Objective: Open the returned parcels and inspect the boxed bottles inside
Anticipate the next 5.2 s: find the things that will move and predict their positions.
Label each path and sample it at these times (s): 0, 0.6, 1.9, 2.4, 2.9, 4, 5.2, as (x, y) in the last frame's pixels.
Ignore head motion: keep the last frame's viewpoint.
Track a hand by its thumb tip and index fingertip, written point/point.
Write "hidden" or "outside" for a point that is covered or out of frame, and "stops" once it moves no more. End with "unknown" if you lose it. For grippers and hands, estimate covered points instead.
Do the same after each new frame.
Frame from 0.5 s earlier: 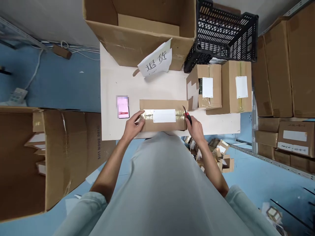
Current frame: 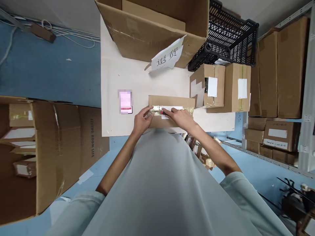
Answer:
long taped cardboard parcel: (171, 112) (170, 112) (165, 111) (166, 109) (179, 107) (178, 111) (179, 115)
red and black utility knife: (165, 113) (158, 112) (195, 117) (190, 117) (203, 111) (164, 122) (165, 126)
left hand: (154, 113)/(153, 107) (153, 113)/(153, 107) (150, 112)/(146, 106) (145, 112)/(141, 106) (163, 117)/(161, 114) (164, 104)/(165, 97) (165, 107)/(165, 100)
right hand: (166, 116)/(162, 108) (164, 112)/(160, 111) (193, 118)/(190, 118) (191, 115)/(185, 115) (202, 112)/(197, 108) (166, 127)/(168, 115) (168, 136)/(166, 126)

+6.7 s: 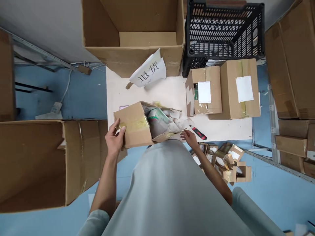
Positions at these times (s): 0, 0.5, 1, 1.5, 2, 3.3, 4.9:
long taped cardboard parcel: (150, 123) (148, 122) (153, 119) (152, 118) (154, 115) (151, 118) (156, 124)
green product box: (159, 117) (151, 124) (155, 123) (147, 123) (147, 123) (133, 122) (268, 118)
right hand: (183, 130)/(182, 132) (177, 132)/(179, 132) (181, 135)/(177, 133) (170, 113)/(165, 107) (174, 95)/(172, 88) (150, 118)/(156, 111) (217, 124)/(225, 106)

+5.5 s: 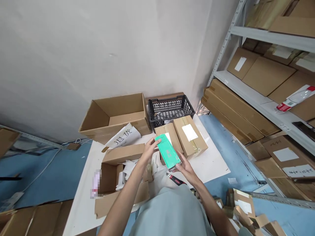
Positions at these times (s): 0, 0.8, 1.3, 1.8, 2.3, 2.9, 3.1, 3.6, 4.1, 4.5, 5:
green product box: (167, 151) (162, 147) (162, 153) (157, 155) (160, 151) (166, 169) (167, 170) (170, 172) (174, 163) (174, 150) (172, 147)
pink bottle: hidden hidden hidden hidden hidden hidden hidden hidden (152, 142) (143, 141) (156, 150)
left hand: (163, 140)/(162, 135) (150, 147)/(152, 147) (153, 156)/(151, 150) (148, 156)/(149, 155) (157, 162)/(156, 158) (159, 142)/(162, 151) (160, 148)/(162, 151) (155, 167)/(161, 157) (138, 135)/(137, 131) (128, 132)/(127, 130) (144, 139)/(142, 137)
right hand: (174, 165)/(175, 149) (171, 145)/(169, 137) (176, 147)/(174, 137) (181, 145)/(174, 142) unknown

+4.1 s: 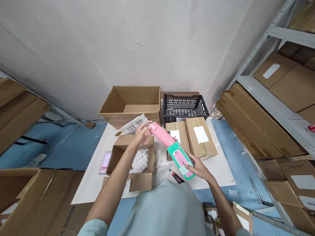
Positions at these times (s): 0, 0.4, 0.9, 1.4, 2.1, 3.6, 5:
green product box: (182, 161) (182, 149) (183, 146) (183, 146) (183, 146) (183, 146) (181, 143)
pink bottle: (163, 136) (155, 133) (166, 145) (172, 148) (173, 149) (176, 151) (159, 151)
left hand: (152, 127)/(151, 122) (144, 122)/(142, 120) (157, 132)/(155, 129) (159, 134)/(162, 130) (162, 135)/(163, 132) (157, 136)/(163, 140) (152, 145)/(150, 138)
right hand: (184, 165)/(183, 149) (184, 153)/(190, 143) (170, 162)/(177, 146) (181, 154)/(172, 160) (173, 161)/(178, 149) (185, 158)/(174, 163) (180, 152)/(189, 144)

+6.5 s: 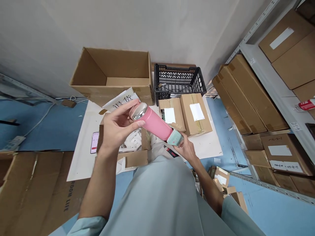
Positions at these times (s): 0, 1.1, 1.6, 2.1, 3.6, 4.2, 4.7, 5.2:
green product box: (174, 138) (166, 138) (163, 141) hidden (165, 139) (167, 99) (163, 75) (172, 86)
pink bottle: (153, 122) (159, 130) hidden hidden hidden hidden hidden hidden
left hand: (146, 123)/(138, 101) (161, 129)/(158, 121) (156, 130)/(159, 129) (149, 123)/(156, 128) (152, 122)/(157, 116) (163, 87)/(156, 84) (162, 79)/(162, 74) (153, 112)/(154, 105)
right hand: (174, 146)/(178, 132) (165, 148)/(173, 131) (163, 151)/(168, 134) unknown

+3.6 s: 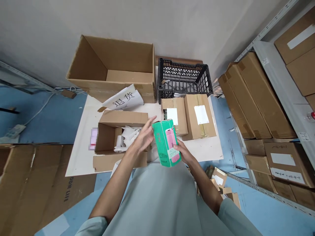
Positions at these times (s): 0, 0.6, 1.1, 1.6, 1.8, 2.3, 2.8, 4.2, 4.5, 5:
green product box: (167, 142) (170, 100) (168, 72) (177, 84) stops
clear plastic wrap: (154, 155) (154, 155) (154, 155) (154, 155) (154, 155) (155, 148) (159, 140) (150, 142) (154, 146) (156, 144)
left hand: (154, 128)/(160, 119) (168, 88)/(161, 83) (167, 78)/(167, 71) (156, 113)/(156, 106) (157, 135)/(157, 127) (153, 152)/(154, 139) (160, 143)/(161, 141) (124, 148)/(125, 133) (130, 141)/(128, 128) (138, 143)/(136, 135)
right hand: (171, 144)/(164, 138) (171, 100)/(171, 92) (164, 71)/(167, 70) (169, 106)/(167, 102) (167, 134)/(165, 128) (159, 155)/(160, 143) (161, 147)/(159, 140) (140, 143)/(137, 132) (153, 152)/(157, 141) (157, 147)/(157, 143)

